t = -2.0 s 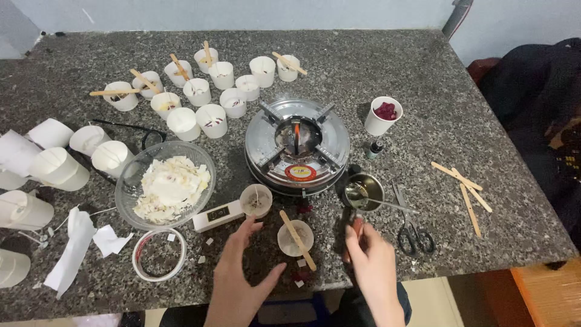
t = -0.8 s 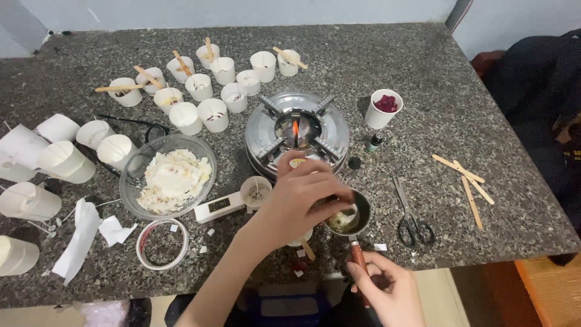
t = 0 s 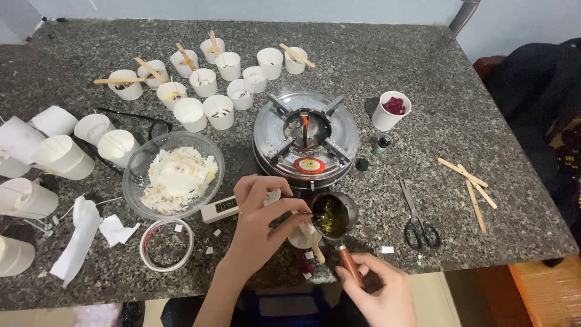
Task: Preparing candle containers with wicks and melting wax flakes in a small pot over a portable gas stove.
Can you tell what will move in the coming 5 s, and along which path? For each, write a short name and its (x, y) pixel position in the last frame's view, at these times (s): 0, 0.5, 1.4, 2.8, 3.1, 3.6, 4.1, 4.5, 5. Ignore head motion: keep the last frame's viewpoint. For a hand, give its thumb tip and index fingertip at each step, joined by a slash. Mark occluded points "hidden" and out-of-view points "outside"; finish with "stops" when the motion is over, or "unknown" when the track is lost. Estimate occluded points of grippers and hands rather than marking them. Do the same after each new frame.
metal spoon: (314, 214) (311, 216) (306, 216) (301, 215) stops
left hand: (309, 212)/(307, 208) (304, 214)/(302, 209) (298, 214)/(296, 211) (288, 214)/(288, 210) (289, 216)/(289, 214) (288, 221)/(287, 220) stops

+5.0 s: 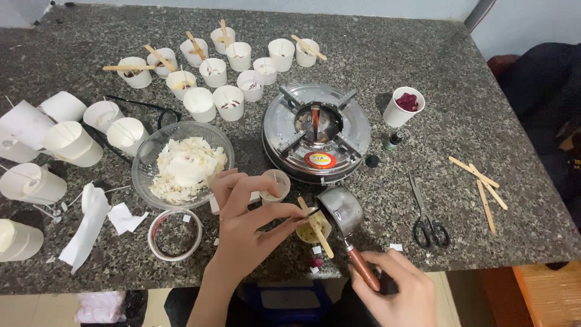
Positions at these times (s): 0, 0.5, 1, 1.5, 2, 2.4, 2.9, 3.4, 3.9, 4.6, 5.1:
small steel pot with wooden handle: (340, 213) (340, 213) (341, 213) (340, 213) (343, 211) (368, 208) (392, 203) (414, 188) (418, 191) stops
metal spoon: (312, 213) (312, 212) (313, 212) (313, 212) (330, 222) (356, 227) (404, 197) stops
left hand: (306, 217)/(301, 213) (305, 215)/(300, 214) (307, 216)/(300, 214) (305, 216)/(300, 214) (327, 229)/(321, 224) (350, 232)/(345, 241) (312, 225)/(330, 219) (321, 256)/(294, 222) (318, 247)/(298, 215) (308, 262)/(283, 226) (292, 258)/(280, 234)
right hand: (353, 270)/(355, 260) (353, 270)/(354, 260) (352, 270)/(355, 261) (352, 270)/(354, 262) (351, 268)/(354, 261) (374, 255)/(379, 287) (396, 244)/(392, 273) (408, 217)/(398, 233) (406, 226)/(409, 226) (424, 223)/(430, 220) (326, 203)/(326, 193)

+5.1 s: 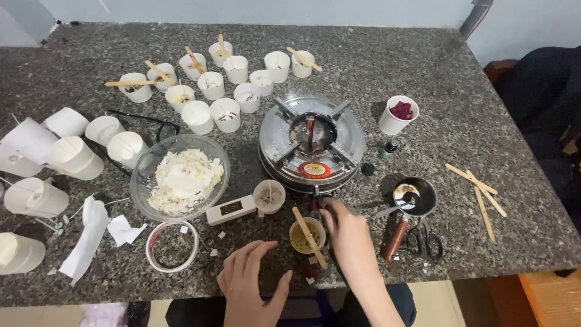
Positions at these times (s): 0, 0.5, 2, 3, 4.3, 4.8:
black-handled scissors: (421, 231) (421, 231) (327, 283) (308, 289) stops
dark red flower petal: (318, 206) (324, 247) (290, 236) (296, 243) (298, 237) (301, 242)
left hand: (289, 267)/(277, 244) (317, 249)/(313, 229) (283, 236)/(279, 249) (290, 244)/(286, 253) (292, 239)/(293, 235) (295, 245)/(299, 245)
right hand: (323, 212)/(322, 202) (334, 256)/(331, 249) (324, 320)/(315, 310) (294, 302)/(319, 312) (298, 302)/(328, 314) (295, 304)/(326, 316)

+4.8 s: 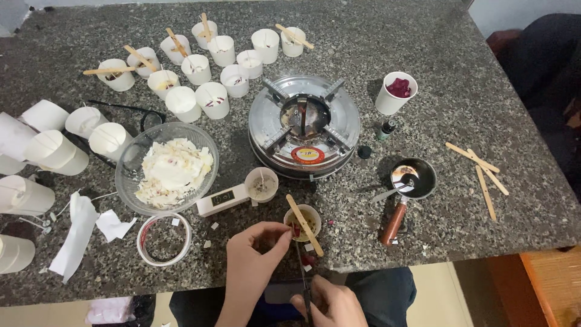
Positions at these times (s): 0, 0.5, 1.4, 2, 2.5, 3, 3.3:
paper candle cup with wick and stick: (302, 223) (302, 223) (302, 223) (302, 224) (286, 223) (222, 192) (232, 192)
wooden wick-holder stick: (305, 225) (305, 225) (305, 225) (304, 225) (289, 225) (225, 193) (235, 192)
black-handled scissors: (304, 277) (305, 278) (314, 285) (357, 255) (349, 234) (345, 223) (345, 223)
left hand: (288, 234)/(293, 233) (286, 233)/(288, 232) (293, 234)/(294, 231) (312, 246)/(288, 209) (297, 244)/(276, 208) (236, 218)/(208, 177) (245, 217)/(222, 180)
right hand: (292, 292)/(323, 302) (291, 294)/(322, 303) (303, 298)/(334, 308) (345, 278)/(374, 297) (345, 256)/(364, 257) (331, 256)/(325, 249) (321, 255)/(319, 247)

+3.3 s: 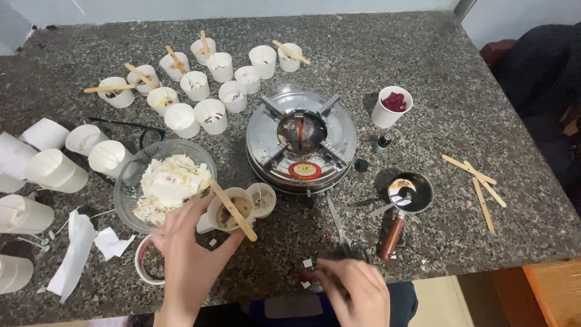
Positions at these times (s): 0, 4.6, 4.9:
paper candle cup with wick and stick: (231, 210) (147, 52) (147, 52)
wooden wick-holder stick: (233, 210) (145, 45) (145, 45)
empty paper cup with wick: (110, 157) (225, 240) (254, 256)
left hand: (243, 234)/(220, 198) (239, 261)/(232, 229) (270, 273)/(254, 217)

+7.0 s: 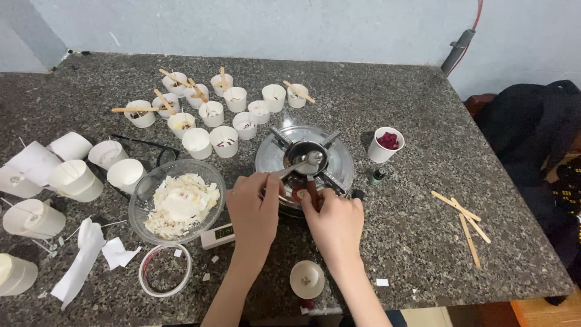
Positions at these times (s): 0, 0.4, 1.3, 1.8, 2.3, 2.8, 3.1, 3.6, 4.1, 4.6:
metal spoon: (293, 168) (280, 162) (279, 171) (250, 181) (200, 211) (198, 217) (195, 220) (201, 216) (199, 220) (190, 220)
left hand: (270, 171)/(283, 198) (253, 168)/(268, 195) (252, 183)/(263, 210) (227, 223)/(244, 239) (185, 252)/(152, 209) (177, 245)/(154, 223) (177, 243)/(158, 227) (179, 243)/(159, 220) (168, 248)/(149, 230) (171, 245)/(156, 232)
right hand: (308, 192)/(316, 206) (301, 200)/(319, 206) (307, 216)/(334, 216) (237, 206)/(231, 211) (215, 203)/(226, 217) (212, 208)/(216, 230) (205, 210)/(209, 235) (214, 207)/(219, 230) (209, 210)/(230, 222) (202, 212)/(208, 237)

